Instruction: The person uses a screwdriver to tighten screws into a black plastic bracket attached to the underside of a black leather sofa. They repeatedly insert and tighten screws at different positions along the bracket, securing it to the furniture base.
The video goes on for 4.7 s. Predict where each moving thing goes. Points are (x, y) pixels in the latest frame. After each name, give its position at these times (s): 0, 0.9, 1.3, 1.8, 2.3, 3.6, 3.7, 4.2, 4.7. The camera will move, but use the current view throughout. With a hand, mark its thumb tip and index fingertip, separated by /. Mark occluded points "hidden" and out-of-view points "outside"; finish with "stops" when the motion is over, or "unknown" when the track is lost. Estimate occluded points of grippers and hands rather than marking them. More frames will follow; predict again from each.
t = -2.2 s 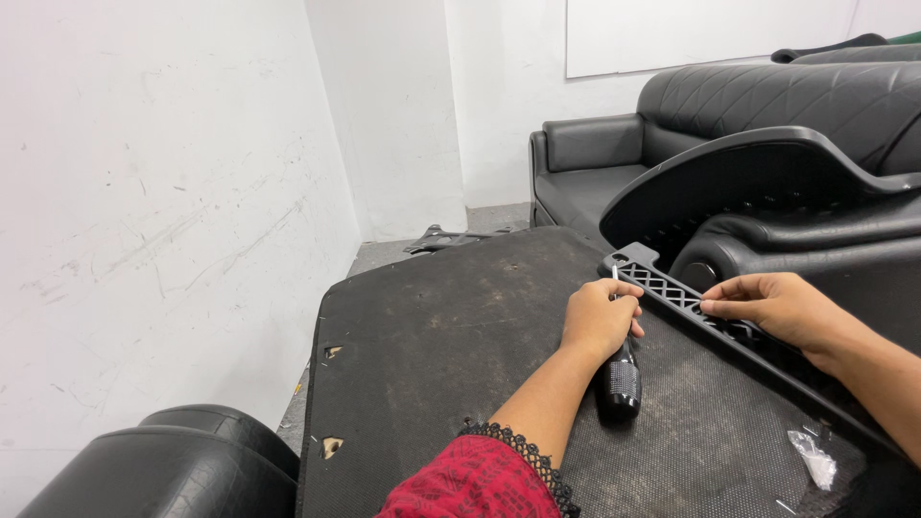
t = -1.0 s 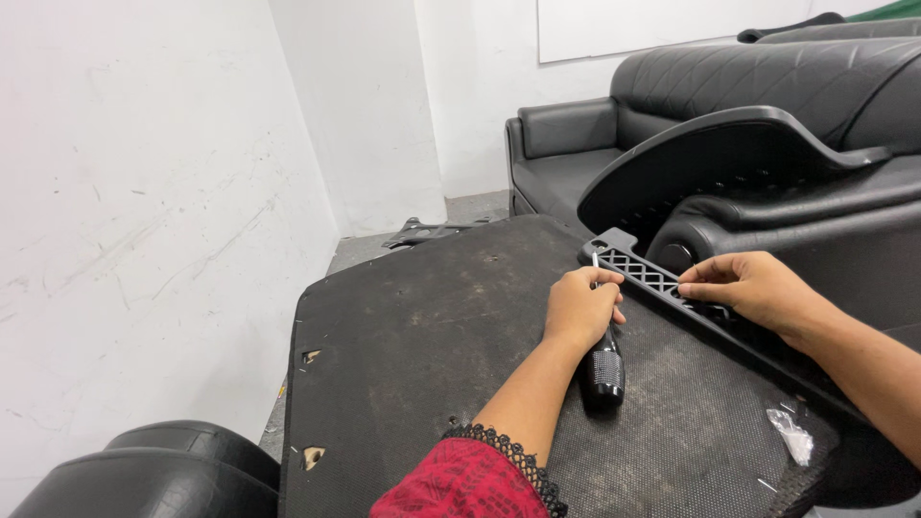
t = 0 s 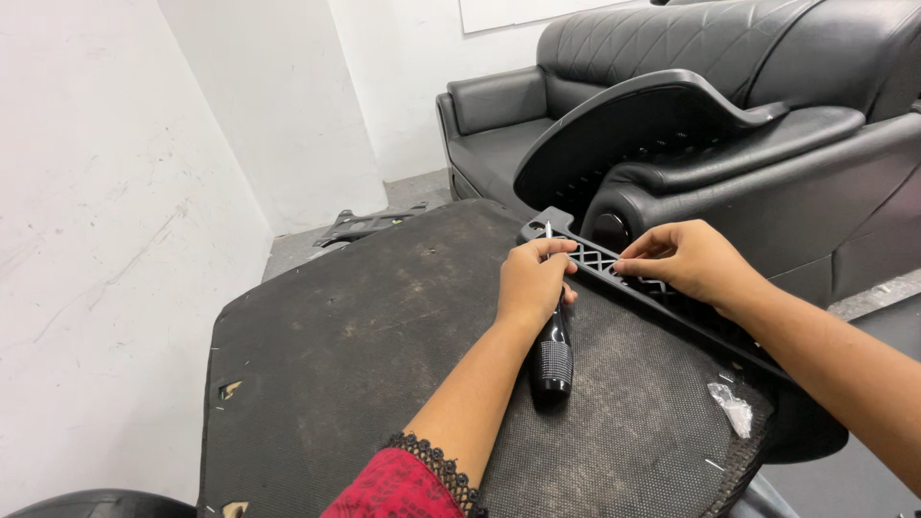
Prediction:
black-handled screwdriver: (553, 329) (606, 308) (602, 310) stops
left hand: (563, 259)/(573, 246) (602, 242)/(611, 215) (605, 240)/(613, 219) (612, 242)/(618, 227) (611, 242)/(620, 233) stops

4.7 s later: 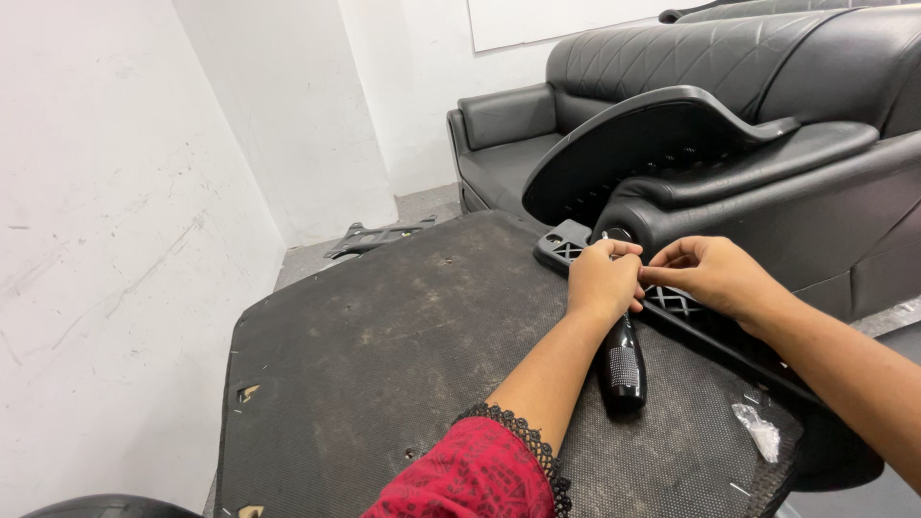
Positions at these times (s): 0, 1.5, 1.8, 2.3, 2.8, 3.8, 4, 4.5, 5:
metal screw: hidden (642, 275) hidden hidden hidden (641, 271) (645, 267) (649, 268) (670, 271)
right hand: (646, 276)/(652, 276) (652, 276)/(646, 274) (647, 279)/(652, 278) (645, 276)/(646, 273) (646, 276)/(645, 273) (653, 269)/(644, 266) (657, 266)/(649, 260) (662, 252)/(653, 251) (688, 256)/(681, 260)

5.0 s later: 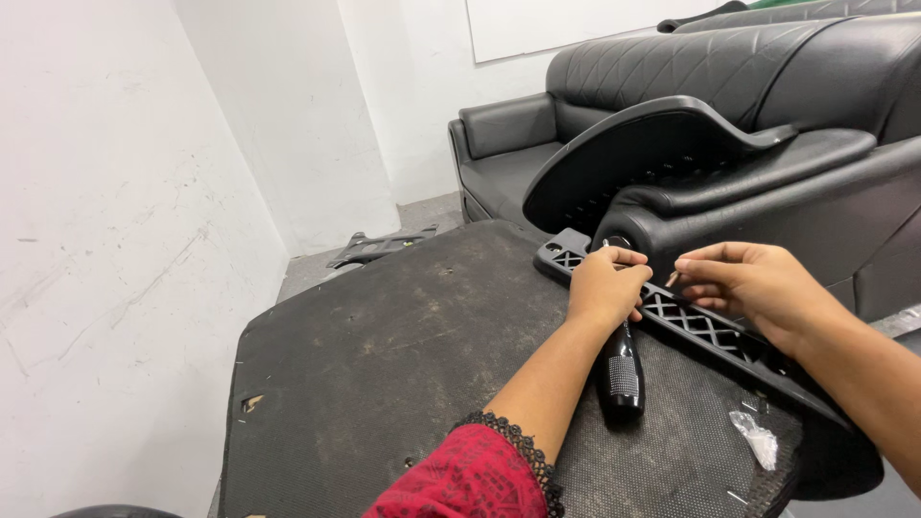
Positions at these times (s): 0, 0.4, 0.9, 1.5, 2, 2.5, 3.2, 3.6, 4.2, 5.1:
black-handled screwdriver: (619, 342) (658, 330) (761, 336) (795, 372) (817, 379) (789, 339) (640, 262) (634, 283) (658, 299) (657, 300)
black plastic lattice armrest bracket: (648, 304) (648, 304) (648, 304) (648, 304) (648, 304) (648, 304) (633, 306) (627, 310) (647, 326) (648, 322)
metal screw: (672, 278) (747, 307) (819, 370) outside outside hidden hidden hidden hidden hidden
left hand: (649, 270)/(644, 264) (695, 264)/(703, 241) (797, 271)/(805, 277) (861, 320)/(846, 332) (872, 322)/(857, 330) (788, 262)/(774, 252) (588, 220)/(583, 218) (539, 246)/(532, 250) (568, 249)/(561, 250) (575, 253)/(562, 246)
right hand: (690, 263)/(682, 267) (774, 290)/(752, 292) (852, 361)/(834, 373) outside outside (868, 376)/(866, 352) (647, 302)/(636, 259) (637, 325)/(626, 279) (669, 380)/(646, 296) (659, 369)/(644, 303)

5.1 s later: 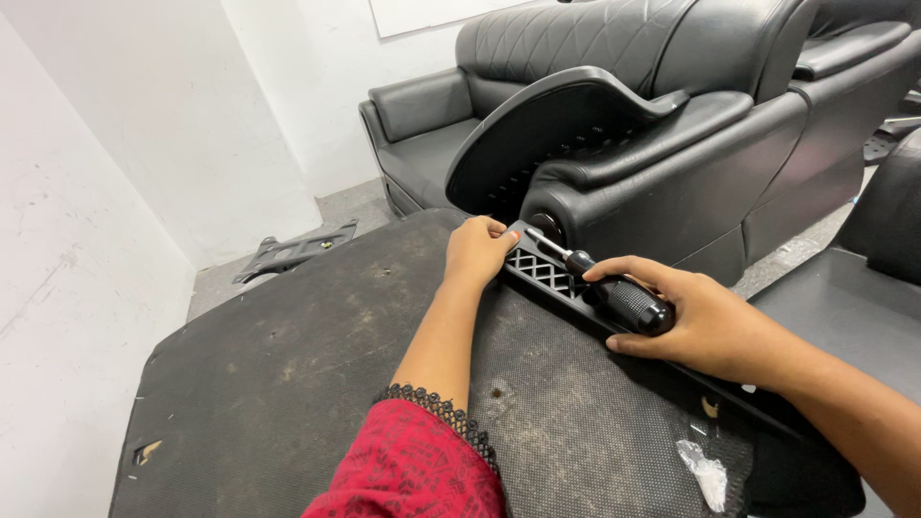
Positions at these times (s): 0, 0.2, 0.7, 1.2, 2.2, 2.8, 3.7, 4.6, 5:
black-handled screwdriver: (597, 279) (600, 275) (582, 192) (539, 122) (507, 143) (504, 145) (493, 147) stops
left hand: (514, 236)/(501, 231) (506, 244)/(502, 229) (500, 237)/(499, 225) (504, 252)/(500, 239) (517, 269)/(499, 231) (513, 279)/(518, 243) (525, 294)/(542, 254) stops
right hand: (605, 348)/(585, 283) (605, 334)/(593, 274) (582, 206)/(580, 176) (533, 119)/(538, 111) (493, 135)/(511, 116) (494, 152)/(501, 42) (475, 155)/(482, 56) (465, 136)/(470, 60) (452, 131)/(466, 67)

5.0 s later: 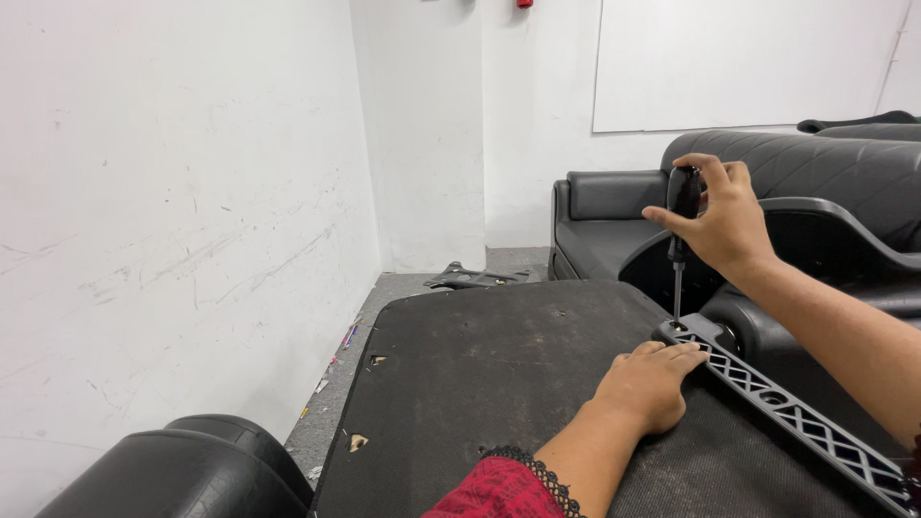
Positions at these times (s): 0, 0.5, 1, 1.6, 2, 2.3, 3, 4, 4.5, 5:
black-handled screwdriver: (679, 240) (687, 241) (685, 240) (684, 240) (692, 242) (692, 240) (691, 241) (681, 241) (693, 243) (702, 240)
left hand: (670, 387)/(704, 352) (667, 388)/(703, 352) (667, 388)/(703, 353) (669, 389)/(703, 353) (672, 399)/(728, 366) (674, 399)/(735, 369) (680, 402)/(733, 368) (678, 401)/(733, 367) (684, 405)/(734, 368) (689, 401)/(738, 374)
right hand: (651, 214)/(683, 166) (688, 181)/(689, 158) (683, 174)/(689, 156) (684, 181)/(693, 160) (681, 187)/(705, 169) (700, 177)/(706, 154) (700, 182)/(698, 163) (678, 184)/(687, 166) (680, 185)/(700, 174) (717, 187)/(716, 164)

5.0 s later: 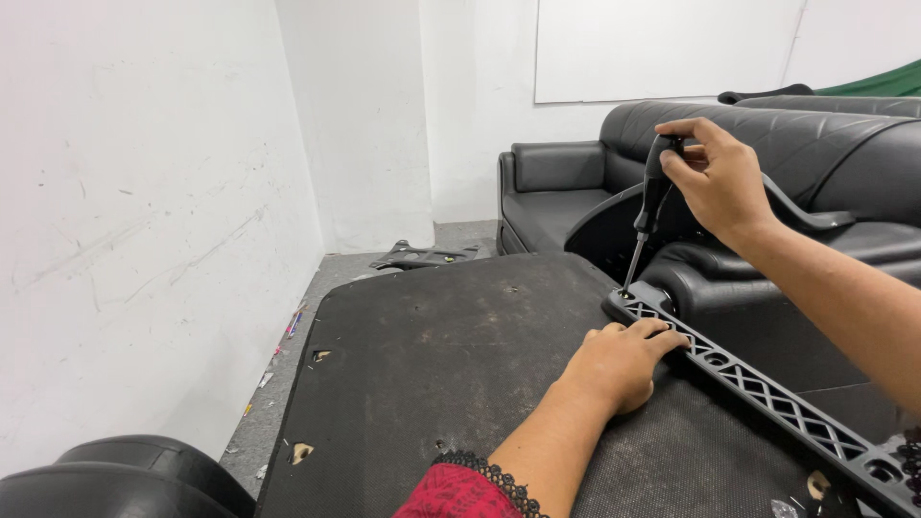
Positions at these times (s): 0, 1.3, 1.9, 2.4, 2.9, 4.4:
left hand: (641, 370)/(685, 340) (657, 374)/(688, 346) (654, 374)/(685, 353) (654, 375)/(687, 354) (653, 376)/(688, 356) (659, 378)/(696, 357)
right hand: (661, 158)/(659, 135) (646, 162)/(653, 138) (649, 166)/(661, 140) (644, 167)/(659, 144) (658, 158)/(660, 129) (662, 161)/(665, 130)

